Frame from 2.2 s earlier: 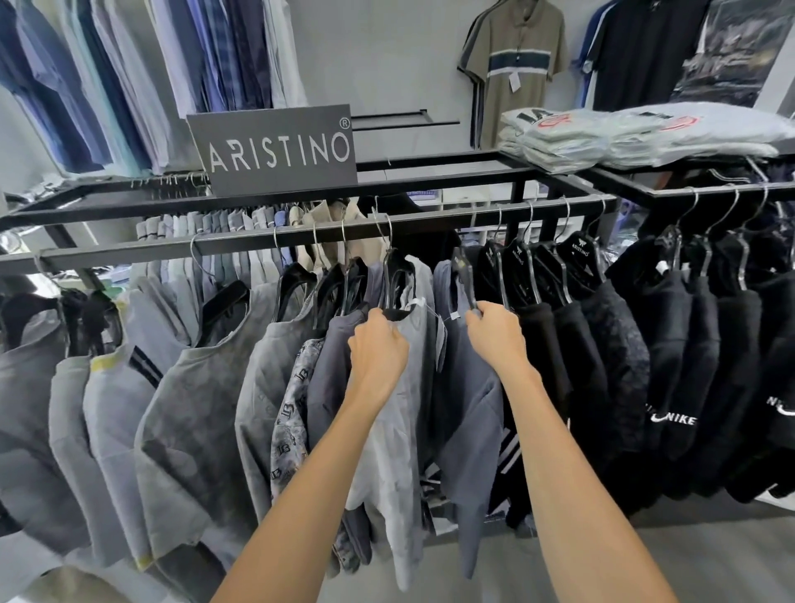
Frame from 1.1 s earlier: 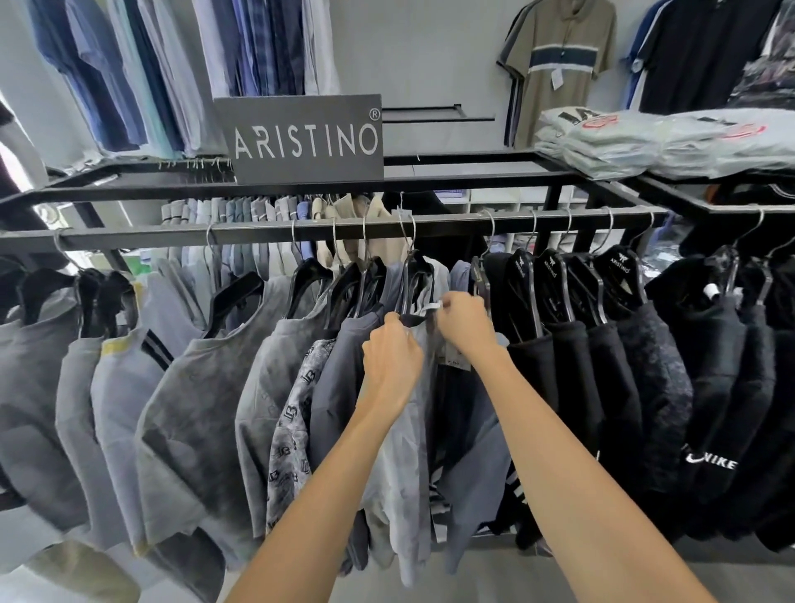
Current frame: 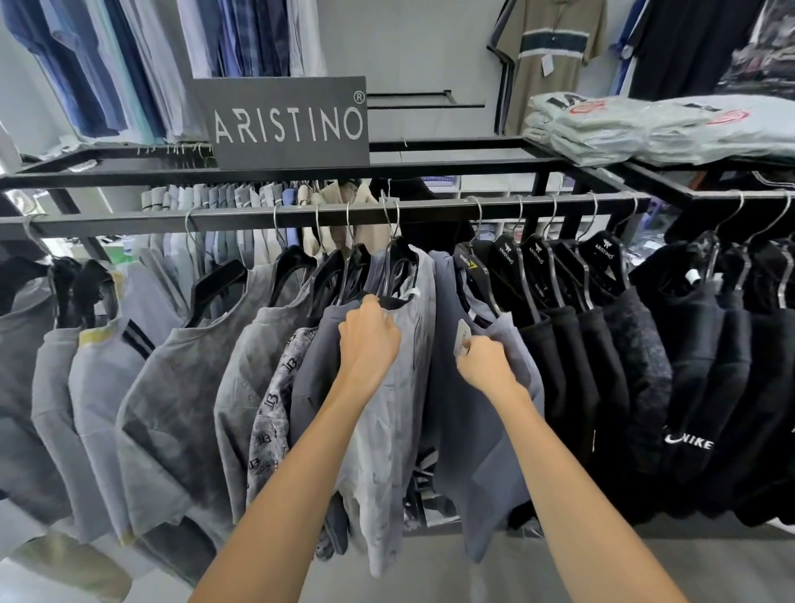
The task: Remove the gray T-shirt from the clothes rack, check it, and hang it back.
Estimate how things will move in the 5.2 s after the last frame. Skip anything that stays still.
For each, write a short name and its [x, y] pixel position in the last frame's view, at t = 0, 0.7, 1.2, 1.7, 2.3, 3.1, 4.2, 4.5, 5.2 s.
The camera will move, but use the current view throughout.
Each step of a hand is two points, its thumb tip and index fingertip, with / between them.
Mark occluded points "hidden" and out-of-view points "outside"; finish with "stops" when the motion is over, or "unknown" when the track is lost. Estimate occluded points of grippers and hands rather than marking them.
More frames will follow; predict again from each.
light gray patterned T-shirt with black collar: [383, 429] [374, 431] [365, 431] [355, 431] [348, 431] [31, 533] outside outside outside
blue-gray T-shirt: [478, 429] [453, 425] [453, 425] [453, 425] [453, 425] [453, 425] hidden hidden hidden
left hand: [381, 313]/[378, 313] [369, 316]/[364, 308] [357, 316]/[346, 298] [362, 317]/[356, 326] [351, 311]/[341, 303] outside outside outside outside
right hand: [465, 355]/[466, 353] [420, 310]/[418, 320] [423, 285]/[427, 270] [431, 268]/[408, 266] [395, 292]/[366, 297] outside/[5, 386] [15, 313]/[9, 333] [113, 325]/[136, 344] [155, 324]/[196, 334]

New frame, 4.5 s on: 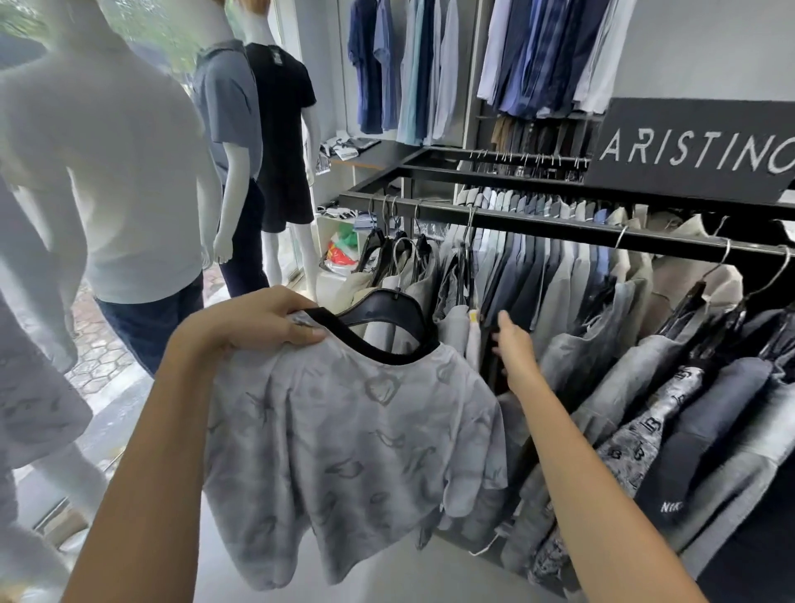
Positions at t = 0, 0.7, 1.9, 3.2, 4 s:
light gray patterned T-shirt with black collar: [354, 448] [460, 456] [513, 414] [490, 402] [509, 387]
plain light gray T-shirt: [494, 393] [494, 393] [494, 393] [440, 370] [423, 381]
left hand: [330, 335]/[330, 337] [465, 341]/[450, 331] [546, 338]/[539, 317] [460, 286]/[466, 299] [414, 297]/[421, 271]
right hand: [501, 313]/[492, 331] [557, 325]/[551, 339] [523, 308]/[518, 302] [512, 299]/[532, 280] [445, 305]/[452, 299]

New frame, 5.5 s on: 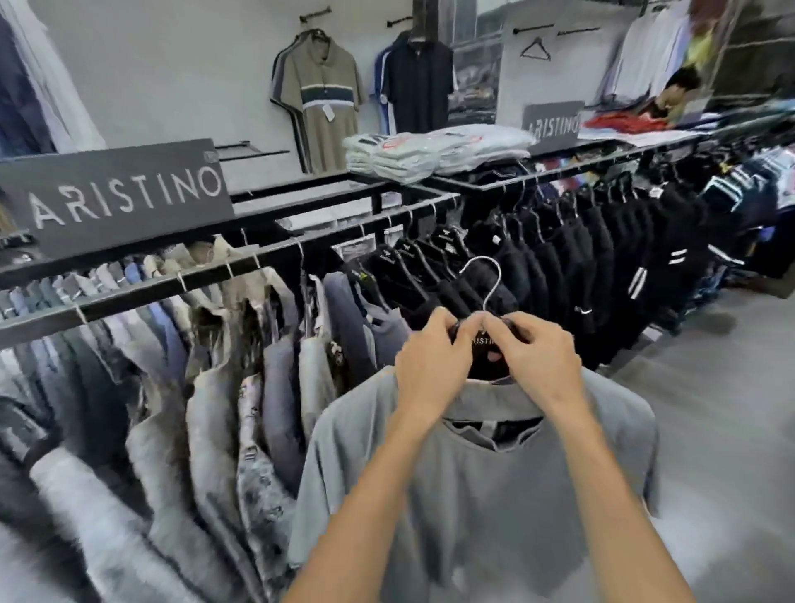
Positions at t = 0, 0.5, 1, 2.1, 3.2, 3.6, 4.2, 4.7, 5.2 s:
plain light gray T-shirt: [478, 497] [471, 461] [366, 386] [385, 355] stops
washed gray T-shirt with white chest print: outside outside outside outside outside outside [79, 602] [242, 492] [473, 413]
left hand: [478, 312]/[455, 338] [441, 307]/[438, 330] [348, 272]/[356, 269] [258, 301]/[272, 292] outside outside outside [329, 323]/[313, 321] [550, 316]/[521, 304]
right hand: [486, 311]/[489, 337] [450, 328]/[449, 342] [351, 270]/[340, 269] [285, 309]/[279, 297] outside outside [27, 465]/outside [375, 348]/[335, 344] [563, 326]/[542, 321]

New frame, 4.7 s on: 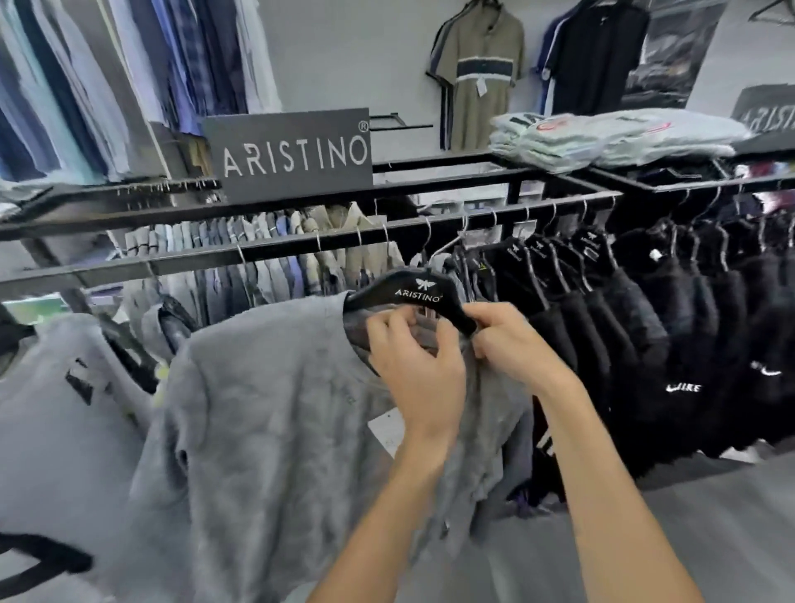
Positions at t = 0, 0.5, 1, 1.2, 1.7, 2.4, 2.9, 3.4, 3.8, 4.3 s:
light gray patterned T-shirt with black collar: [231, 437] [231, 437] [231, 437] [231, 437] [231, 437] [231, 437] [231, 437] [231, 437] [231, 437] [190, 487]
washed gray T-shirt with white chest print: [329, 448] [589, 453] [603, 473] [552, 482] [448, 414] [469, 425] [469, 386] stops
dark gray Nike T-shirt: [399, 389] [399, 389] [399, 389] [399, 389] [399, 389] [399, 389] [398, 423] [395, 384] stops
left hand: [444, 315]/[428, 308] [728, 375]/[684, 347] [591, 334]/[586, 351] [524, 296]/[523, 329] [429, 282]/[440, 291] [392, 302]/[390, 301] [359, 322]/[364, 311] [283, 334]/[292, 326] [219, 362]/[182, 335] [171, 376]/[157, 360]
right hand: [483, 351]/[442, 336] [743, 391]/[711, 376] [645, 375]/[622, 379] [538, 352]/[537, 365] [453, 294]/[452, 292] [447, 309]/[458, 288] [386, 320]/[385, 305] [312, 315]/[333, 303] [222, 359]/[256, 335] [237, 392]/[246, 381]

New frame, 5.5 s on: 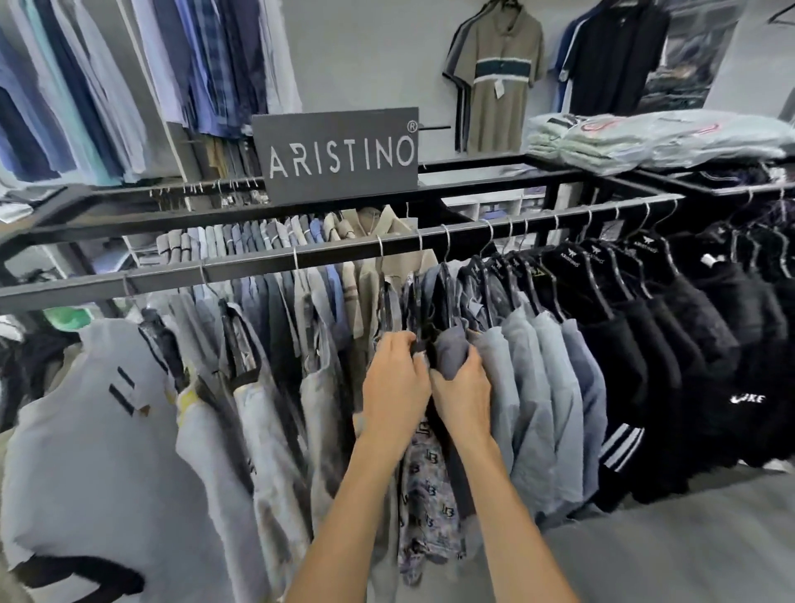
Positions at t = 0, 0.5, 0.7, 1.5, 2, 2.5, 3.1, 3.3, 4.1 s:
dark gray Nike T-shirt: [447, 429] [473, 443] [474, 440] [471, 432] [582, 432] outside outside outside [637, 409]
left hand: [416, 350]/[416, 336] [442, 360]/[434, 361] [445, 360]/[438, 356] [428, 357]/[415, 340] [587, 281]/[523, 256] outside outside [745, 331]/[742, 325] [563, 336]/[564, 325]
right hand: [426, 367]/[462, 348] [456, 365]/[460, 352] [459, 364]/[456, 351] [467, 365]/[458, 346] [614, 372]/[596, 341] outside outside outside [630, 339]/[624, 328]

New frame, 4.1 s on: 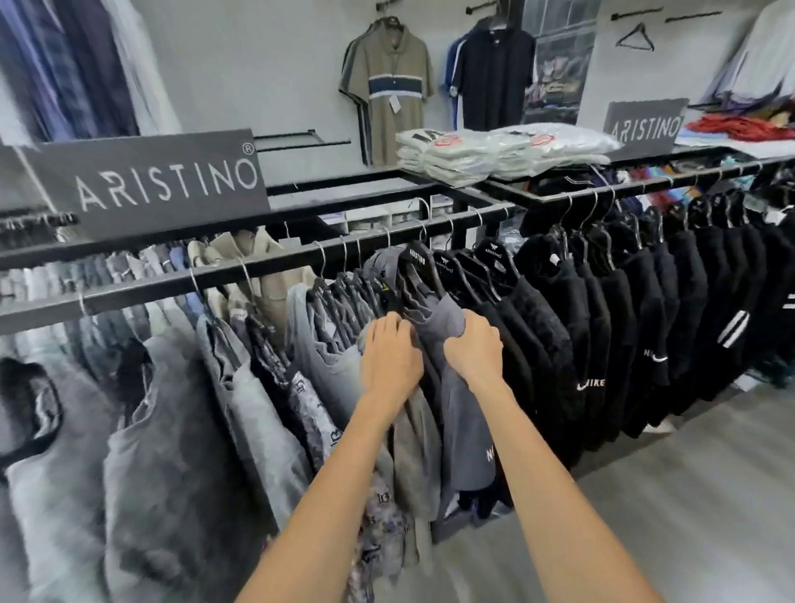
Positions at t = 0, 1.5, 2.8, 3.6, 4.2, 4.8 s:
dark gray Nike T-shirt: [462, 416] [415, 384] [438, 439] [426, 388] stops
blue-gray T-shirt: hidden [359, 484] [359, 403] [409, 388] stops
left hand: [405, 350]/[408, 339] [328, 359]/[303, 331] [408, 323]/[392, 305] [502, 289]/[468, 278] [495, 295]/[481, 276] [489, 299]/[470, 282]
right hand: [458, 347]/[453, 337] [344, 358]/[347, 341] [411, 321]/[400, 323] [519, 290]/[526, 268] [514, 292]/[505, 270] [515, 295]/[502, 273]

